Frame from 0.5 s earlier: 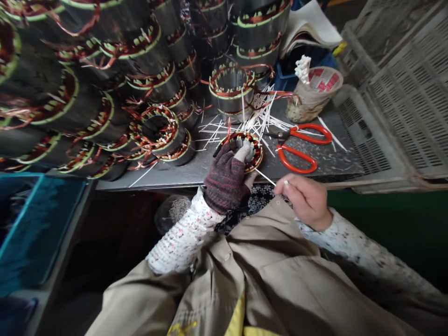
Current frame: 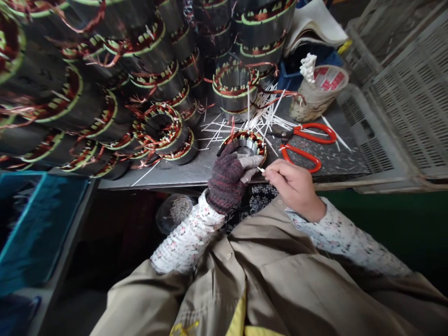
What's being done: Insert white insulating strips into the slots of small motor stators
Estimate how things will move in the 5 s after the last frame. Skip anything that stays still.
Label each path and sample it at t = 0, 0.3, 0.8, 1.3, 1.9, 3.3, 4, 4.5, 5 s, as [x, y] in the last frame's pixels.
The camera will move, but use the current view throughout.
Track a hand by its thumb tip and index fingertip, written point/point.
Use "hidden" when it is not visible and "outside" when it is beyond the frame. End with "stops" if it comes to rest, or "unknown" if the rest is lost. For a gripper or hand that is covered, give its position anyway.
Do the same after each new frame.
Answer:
copper-wound motor stator: [243, 153] [243, 153] [243, 154] [247, 154] hidden [197, 149] [140, 115] stops
copper-wound motor stator: [235, 85] [235, 85] [235, 85] [235, 85] [235, 85] [235, 85] [235, 85] [240, 119] [244, 146]
white insulating strip: [262, 170] [264, 171] [269, 174] [269, 143] hidden hidden hidden hidden hidden
red-handled scissors: [301, 143] [301, 143] [301, 143] [301, 143] [298, 162] [298, 148] [302, 148] [299, 146] [296, 145]
left hand: [256, 166]/[262, 161] [257, 169]/[263, 165] [259, 170]/[252, 171] [260, 174]/[254, 164] unknown
right hand: [267, 171]/[266, 182] [259, 171]/[268, 181] [291, 173]/[296, 193] [276, 150]/[283, 154] [284, 158]/[282, 140] [292, 148]/[294, 136] [293, 152]/[292, 145] unknown

